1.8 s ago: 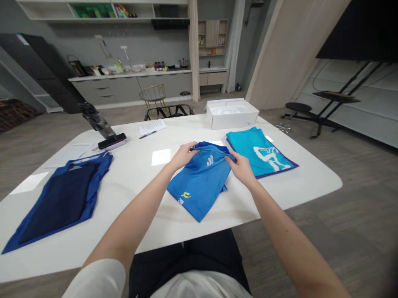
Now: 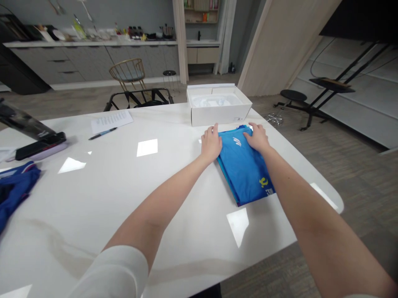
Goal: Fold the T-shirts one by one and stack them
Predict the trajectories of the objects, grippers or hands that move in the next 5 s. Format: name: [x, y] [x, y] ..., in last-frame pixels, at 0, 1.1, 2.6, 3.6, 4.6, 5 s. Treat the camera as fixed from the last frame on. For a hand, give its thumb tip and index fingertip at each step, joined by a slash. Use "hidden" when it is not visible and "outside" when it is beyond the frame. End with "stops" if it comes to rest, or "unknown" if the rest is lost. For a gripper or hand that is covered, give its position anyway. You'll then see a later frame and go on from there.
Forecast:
navy T-shirt with patterned shoulders: hidden hidden outside [73, 179] [139, 203] [141, 205]
left hand: [222, 137]/[220, 126] [252, 191]/[247, 170] outside [137, 171]/[139, 175] [134, 161]/[128, 153] [149, 155]/[145, 151]
right hand: [244, 131]/[248, 123] [256, 176]/[255, 164] [23, 221]/[27, 220] [147, 151]/[151, 152] [124, 210]/[132, 182] [149, 171]/[157, 169]

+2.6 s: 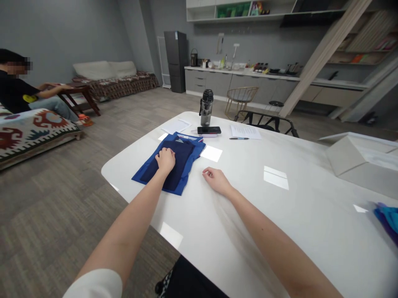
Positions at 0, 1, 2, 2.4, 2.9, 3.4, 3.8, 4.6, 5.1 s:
navy T-shirt with patterned shoulders: [168, 165] [242, 168] [264, 218] [268, 222] [279, 223] [272, 223] [273, 221] [260, 208] [260, 209]
left hand: [173, 153]/[172, 154] [286, 192]/[284, 196] [273, 179]/[261, 166] [291, 183]/[282, 175] [282, 165]/[275, 167] [258, 161]/[260, 163] [260, 170]/[264, 161] [220, 148]/[220, 141] [229, 156]/[230, 149]
right hand: [205, 174]/[203, 174] [311, 183]/[305, 183] [280, 222]/[268, 196] [302, 202]/[302, 203] [297, 193]/[295, 195] [273, 179]/[268, 177] [270, 173]/[266, 166] [251, 161]/[251, 159] [241, 161]/[241, 162]

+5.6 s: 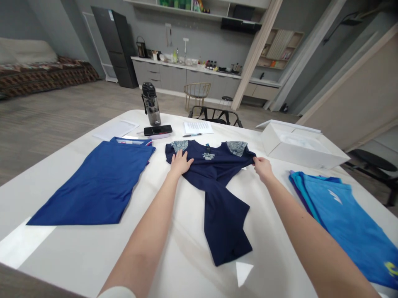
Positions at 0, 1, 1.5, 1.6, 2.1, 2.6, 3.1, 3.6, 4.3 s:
navy T-shirt with patterned shoulders: [216, 189] [219, 190] [221, 189] [221, 188] [221, 184] [223, 184] [216, 187] [215, 198] [219, 206]
left hand: [193, 159]/[188, 153] [204, 157]/[197, 148] [223, 172]/[219, 163] [224, 176]/[218, 166] [222, 176]/[219, 166] [224, 205]/[238, 199] [191, 231]/[203, 232] [180, 248]/[188, 245] [210, 271]/[210, 251]
right hand: [254, 158]/[251, 162] [230, 161]/[233, 154] [230, 161]/[233, 153] [231, 160]/[234, 153] [231, 186]/[236, 186] [233, 210]/[234, 207] [228, 230]/[222, 219] [248, 249]/[242, 240] [275, 272]/[265, 254]

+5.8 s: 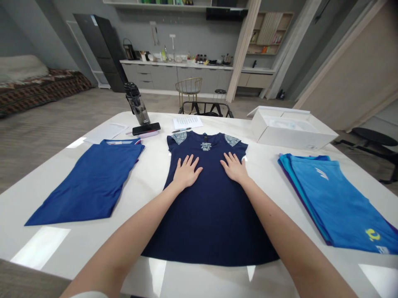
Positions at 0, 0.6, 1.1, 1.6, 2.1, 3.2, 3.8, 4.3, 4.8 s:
navy T-shirt with patterned shoulders: [208, 197] [207, 192] [214, 185] [214, 180] [198, 183] [197, 195] [199, 196] [195, 191] [195, 198]
left hand: [202, 168]/[198, 158] [208, 150]/[206, 144] [221, 135]/[220, 132] [220, 132]/[220, 131] unknown
right hand: [221, 160]/[225, 154] [239, 144]/[245, 141] [242, 146]/[245, 148] [239, 136]/[243, 139] [199, 132]/[204, 132] [209, 155]/[209, 150] [219, 182]/[217, 174] [231, 207]/[228, 202] [242, 240]/[236, 233]

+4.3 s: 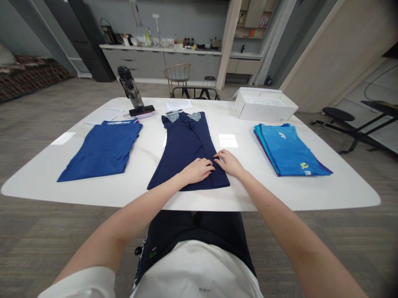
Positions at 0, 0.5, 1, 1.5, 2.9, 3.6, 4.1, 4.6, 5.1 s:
navy T-shirt with patterned shoulders: [188, 151] [188, 154] [188, 157] [186, 157] [185, 159] [186, 153] stops
left hand: [210, 172]/[214, 170] [215, 185]/[219, 184] [217, 179]/[220, 180] [200, 188]/[202, 188] [199, 195]/[200, 194] [216, 174]/[215, 164] [222, 178]/[220, 163] [213, 163]/[213, 155] [194, 140]/[196, 138]
right hand: [215, 160]/[213, 158] [222, 176]/[218, 174] [221, 187]/[222, 176] [223, 188]/[216, 182] [216, 194]/[213, 193] [215, 158]/[214, 158] [206, 139]/[206, 135] [199, 128]/[202, 123] [192, 124]/[193, 120]

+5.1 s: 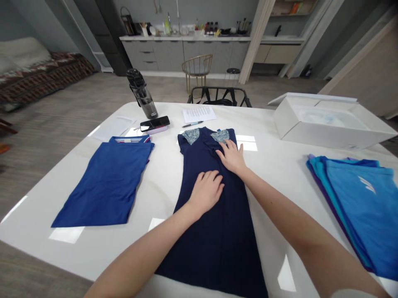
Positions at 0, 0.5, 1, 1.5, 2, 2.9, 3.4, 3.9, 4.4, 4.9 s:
navy T-shirt with patterned shoulders: [213, 207] [210, 194] [209, 192] [220, 197] [219, 202] [221, 207] [221, 205] [224, 205] [222, 214] [228, 221]
left hand: [222, 183]/[223, 177] [184, 138]/[180, 137] [185, 129]/[184, 129] [228, 138]/[228, 136] [225, 150]/[225, 151] [215, 180]/[217, 172] [213, 207]/[213, 194] [202, 237]/[200, 228] [197, 266]/[196, 254] [233, 294]/[230, 280]
right hand: [217, 150]/[219, 142] [196, 131]/[194, 127] [198, 130]/[196, 128] [228, 131]/[225, 130] [229, 135]/[229, 137] [222, 170]/[219, 161] [220, 197]/[216, 185] [212, 221]/[207, 210] [209, 240]/[204, 233] [235, 249]/[226, 244]

